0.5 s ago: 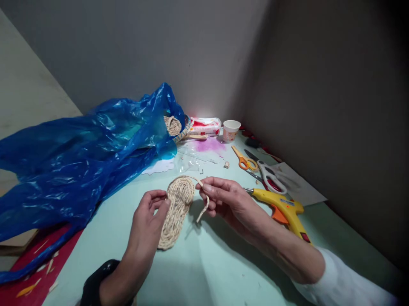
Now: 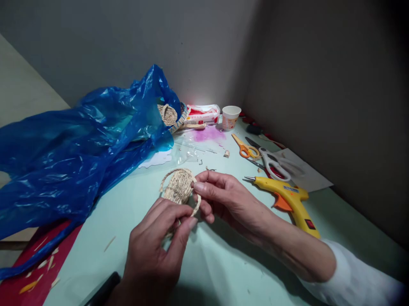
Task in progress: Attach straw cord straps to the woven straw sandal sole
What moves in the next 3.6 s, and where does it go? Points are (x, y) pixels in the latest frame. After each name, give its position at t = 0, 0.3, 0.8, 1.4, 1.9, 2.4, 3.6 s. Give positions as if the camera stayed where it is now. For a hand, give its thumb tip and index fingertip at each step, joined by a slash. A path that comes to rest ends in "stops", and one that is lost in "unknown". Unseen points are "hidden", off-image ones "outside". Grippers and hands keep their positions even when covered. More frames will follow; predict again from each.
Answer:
braided straw cord strap: (193, 180) (192, 180) (181, 183) (173, 166) (162, 155) (156, 151) (180, 152)
white-handled scissors: (268, 160) (268, 160) (268, 160) (268, 160) (268, 155) hidden (221, 214)
left hand: (190, 216)/(194, 217) (185, 215)/(190, 229) (181, 207)/(177, 212) (182, 197)/(171, 193) (161, 184)/(163, 192) (155, 183)/(156, 188) (175, 192)/(174, 204)
right hand: (193, 183)/(196, 188) (189, 188)/(195, 191) (195, 203)/(188, 193) (316, 183)/(301, 180) (275, 162)/(275, 160) unknown

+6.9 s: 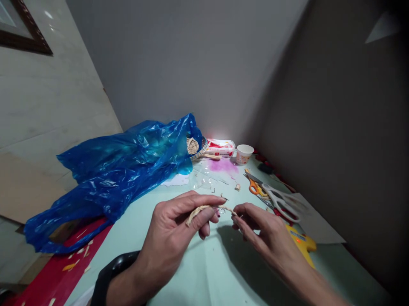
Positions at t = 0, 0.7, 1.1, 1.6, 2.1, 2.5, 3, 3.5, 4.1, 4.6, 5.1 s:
braided straw cord strap: (210, 207) (206, 198) (195, 198) (191, 206) (198, 211) (200, 207) (200, 211) (200, 210) (200, 211) stops
left hand: (216, 207)/(228, 202) (183, 195)/(185, 199) (180, 201)/(182, 203) (180, 207)/(183, 212) (191, 214)/(185, 214) (194, 207)/(186, 205) (194, 207)/(186, 201) (194, 208)/(185, 202) (193, 208)/(187, 207) (192, 209)/(187, 211) (194, 211)/(192, 211)
right hand: (235, 217)/(234, 222) (225, 217)/(226, 222) (208, 218)/(206, 221) (201, 220)/(199, 221) (212, 225)/(208, 225) (214, 216)/(211, 216) (216, 214)/(213, 214) (214, 214)/(212, 215) (212, 214)/(213, 218) (213, 218)/(211, 218) (216, 219)/(211, 217)

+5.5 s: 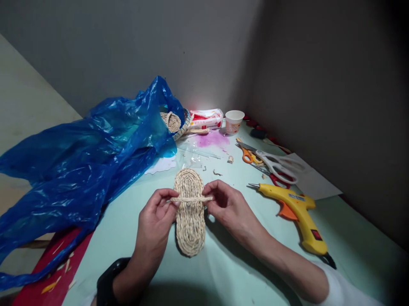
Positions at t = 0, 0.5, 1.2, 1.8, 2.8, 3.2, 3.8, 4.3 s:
woven straw sandal sole: (190, 212) (190, 212) (186, 218) (182, 223) (180, 223) (178, 219) (175, 214) hidden
braided straw cord strap: (191, 200) (192, 201) (187, 234) (180, 238) (165, 249) (159, 256) (146, 277) (189, 289)
left hand: (182, 197)/(177, 195) (182, 199)/(177, 192) (198, 208)/(186, 186) (196, 207)/(182, 186) (189, 206)/(180, 189) (188, 202)/(175, 183) (196, 213)/(178, 183) unknown
right hand: (208, 204)/(204, 196) (207, 206)/(208, 188) (205, 215)/(202, 203) (202, 218)/(197, 207) (201, 219)/(193, 219) (202, 225)/(192, 222) (193, 240)/(190, 242) (203, 262)/(196, 250)

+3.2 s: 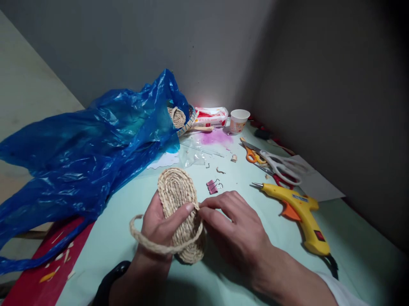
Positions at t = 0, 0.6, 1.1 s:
braided straw cord strap: (164, 249) (152, 268) (195, 282)
left hand: (194, 197)/(179, 178) (201, 208)/(182, 178) unknown
right hand: (208, 220)/(197, 217) (199, 234)/(194, 237) (210, 256)/(202, 245)

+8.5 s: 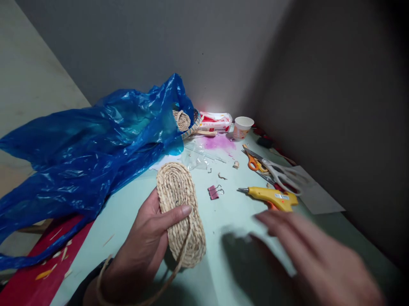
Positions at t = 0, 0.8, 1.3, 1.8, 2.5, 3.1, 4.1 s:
woven straw sandal sole: (181, 216) (197, 229) (196, 234) (195, 231) (194, 227) (194, 229) (194, 235)
braided straw cord strap: (160, 291) (270, 230) (280, 213) (272, 223) (250, 240) (239, 253) (271, 256)
left hand: (194, 199)/(183, 173) (209, 215)/(202, 188) (209, 211)/(207, 190) (209, 211)/(205, 192) (212, 214)/(214, 206) (211, 214)/(210, 204) (215, 231)/(206, 207)
right hand: (262, 244)/(252, 235) (235, 221)/(231, 215) (231, 215)/(229, 220) (229, 218)/(226, 222) (228, 230)/(223, 231) (238, 252)/(222, 240) (213, 231)/(214, 233)

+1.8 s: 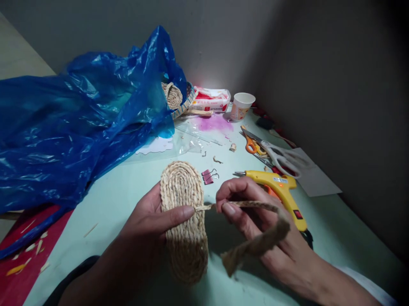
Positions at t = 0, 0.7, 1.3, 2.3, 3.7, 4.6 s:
woven straw sandal sole: (184, 220) (183, 216) (183, 217) (184, 224) (186, 230) (186, 230)
braided straw cord strap: (276, 211) (248, 230) (234, 242) (270, 244) (258, 262) (254, 261)
left hand: (201, 198)/(198, 176) (205, 201)/(207, 191) (204, 201)/(203, 189) (208, 220)/(198, 193) (207, 225)/(195, 194) (210, 225)/(197, 192)
right hand: (225, 205)/(221, 210) (223, 219)/(217, 220) (233, 239)/(215, 230) (205, 219)/(207, 220) (206, 223)/(206, 223) (204, 223)/(207, 222)

